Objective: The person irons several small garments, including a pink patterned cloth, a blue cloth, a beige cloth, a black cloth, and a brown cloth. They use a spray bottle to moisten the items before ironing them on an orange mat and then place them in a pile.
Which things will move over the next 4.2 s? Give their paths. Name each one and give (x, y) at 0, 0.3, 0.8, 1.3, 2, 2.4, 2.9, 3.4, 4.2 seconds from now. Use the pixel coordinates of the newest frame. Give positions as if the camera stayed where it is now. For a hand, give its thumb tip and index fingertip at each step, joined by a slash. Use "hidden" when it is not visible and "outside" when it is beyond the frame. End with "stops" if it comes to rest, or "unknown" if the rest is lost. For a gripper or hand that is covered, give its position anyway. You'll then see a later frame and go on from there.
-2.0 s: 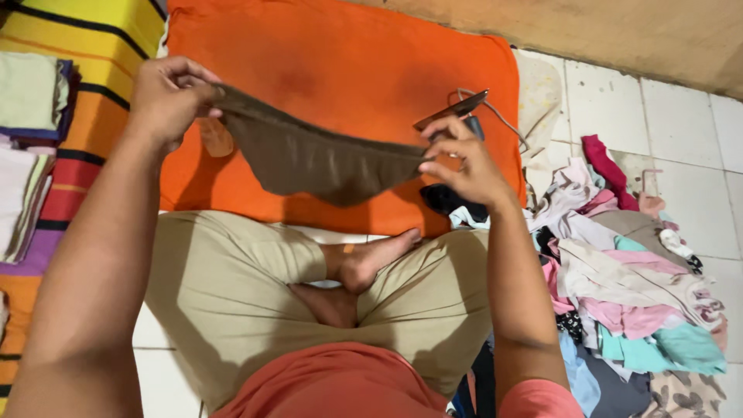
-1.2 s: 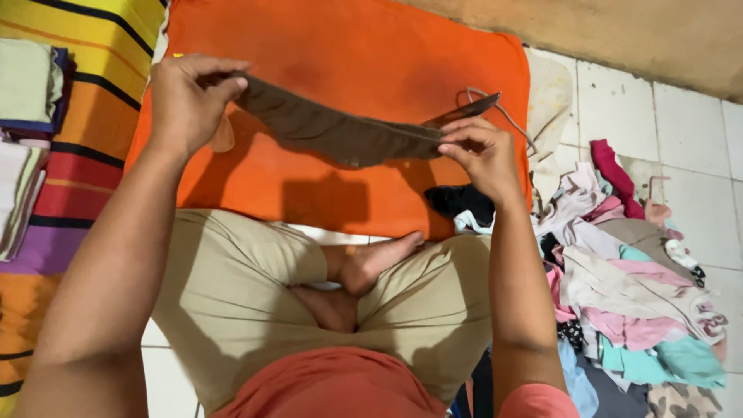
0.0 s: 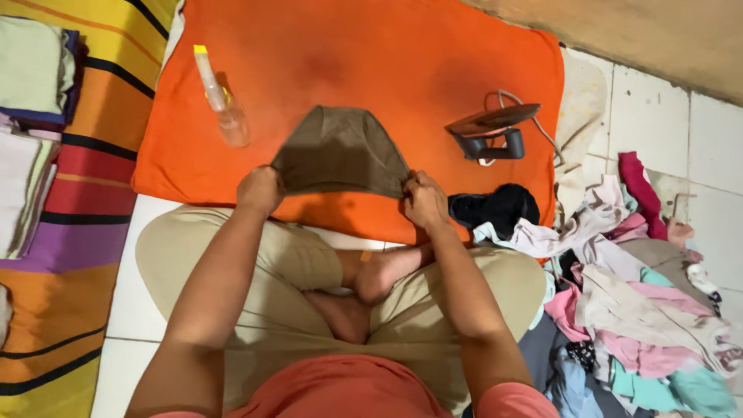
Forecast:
brown underwear: (340, 153) (358, 158) (320, 157) (340, 152) (364, 156) (358, 156) (344, 160) (318, 162) (331, 178)
clear spray bottle with yellow nozzle: (225, 109) (225, 109) (335, 148) (410, 230) (313, 167) (224, 111) stops
electric clothes iron: (491, 131) (491, 131) (491, 131) (491, 131) (491, 131) (491, 131) (491, 131) (375, 156) (359, 129)
left hand: (280, 187)/(282, 186) (293, 187)/(292, 189) (285, 189)/(280, 187) (283, 188)/(276, 175) (289, 183)/(287, 178) (298, 185)/(290, 181) (291, 196)/(277, 193) (280, 201)/(277, 198) (281, 200)/(279, 200)
right hand: (405, 195)/(404, 187) (274, 157)/(287, 121) (319, 116)/(321, 104) (394, 192)/(398, 178) (294, 140)/(303, 136) (213, 118)/(227, 78) (466, 156)/(499, 165) (349, 169)/(362, 147) (328, 138)/(343, 116)

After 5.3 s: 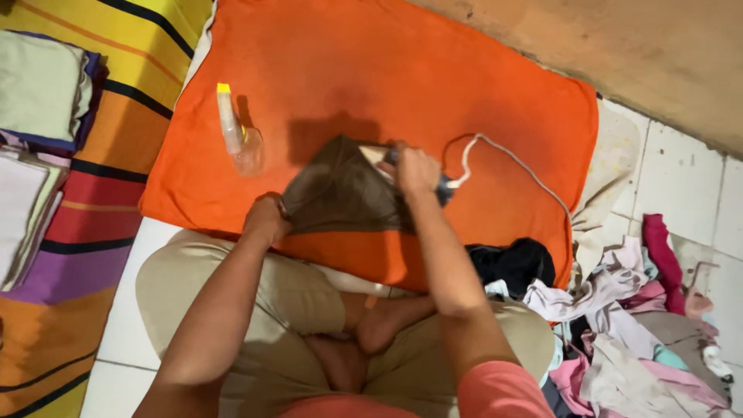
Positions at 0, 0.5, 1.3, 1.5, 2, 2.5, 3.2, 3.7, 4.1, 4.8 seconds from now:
brown underwear: (342, 192) (356, 179) (359, 184) (355, 181) (362, 177) (347, 187) (359, 184) (361, 163) (369, 186) (371, 184)
electric clothes iron: (409, 172) (494, 201) (494, 201) (481, 190) (351, 196) (384, 193) (504, 203) (504, 203) (504, 203) (498, 193)
left hand: (286, 224)/(282, 211) (293, 221)/(307, 204) (295, 158)/(300, 136) (289, 184)/(279, 186) (296, 190)/(290, 191) (292, 187)/(291, 190) (329, 190)/(317, 159) (342, 173)/(326, 159) (328, 165)/(341, 173) (351, 190)/(352, 168)
right hand: (380, 162)/(399, 149) (421, 206)/(438, 197) (434, 173)/(429, 153) (459, 177)/(484, 172) (320, 187)/(341, 171) (353, 189)/(374, 174) (400, 214)/(412, 182) (394, 171)/(388, 157) (388, 193)/(384, 178) (480, 175)/(495, 165)

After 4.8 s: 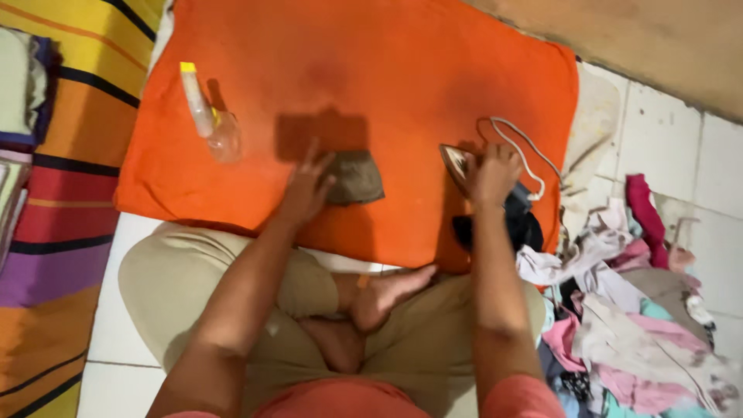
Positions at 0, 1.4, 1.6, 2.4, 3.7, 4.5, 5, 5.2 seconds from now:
brown underwear: (352, 176) (366, 156) (351, 166) (349, 171) (337, 187) outside outside outside
electric clothes iron: (482, 176) (472, 206) (474, 196) (414, 183) (483, 158) stops
left hand: (332, 184)/(332, 161) (349, 177)/(363, 163) (333, 213)/(350, 182) (329, 200)/(342, 182) (331, 178)/(332, 150) outside outside outside
right hand: (462, 159)/(477, 149) (449, 193)/(471, 188) (447, 182)/(470, 174) (383, 180)/(401, 163) (352, 184)/(350, 163) (15, 304)/outside outside (7, 330)/outside

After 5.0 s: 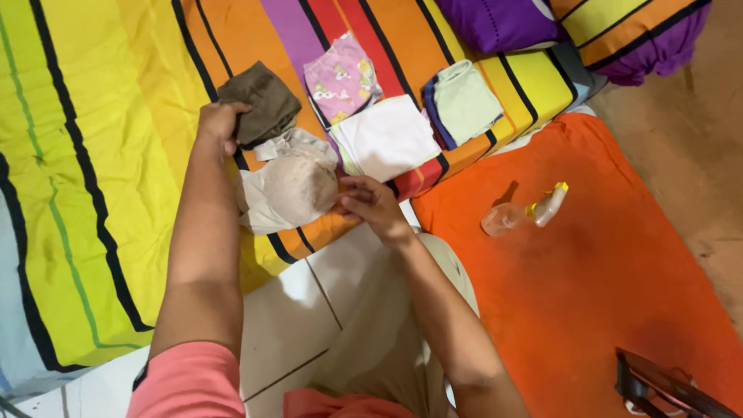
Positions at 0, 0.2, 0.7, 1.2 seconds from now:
left hand: (247, 104)/(244, 106) (254, 101)/(231, 96) (525, 264)/(540, 239) outside
right hand: (346, 199)/(343, 181) (370, 197)/(367, 180) (527, 266)/(523, 252) outside

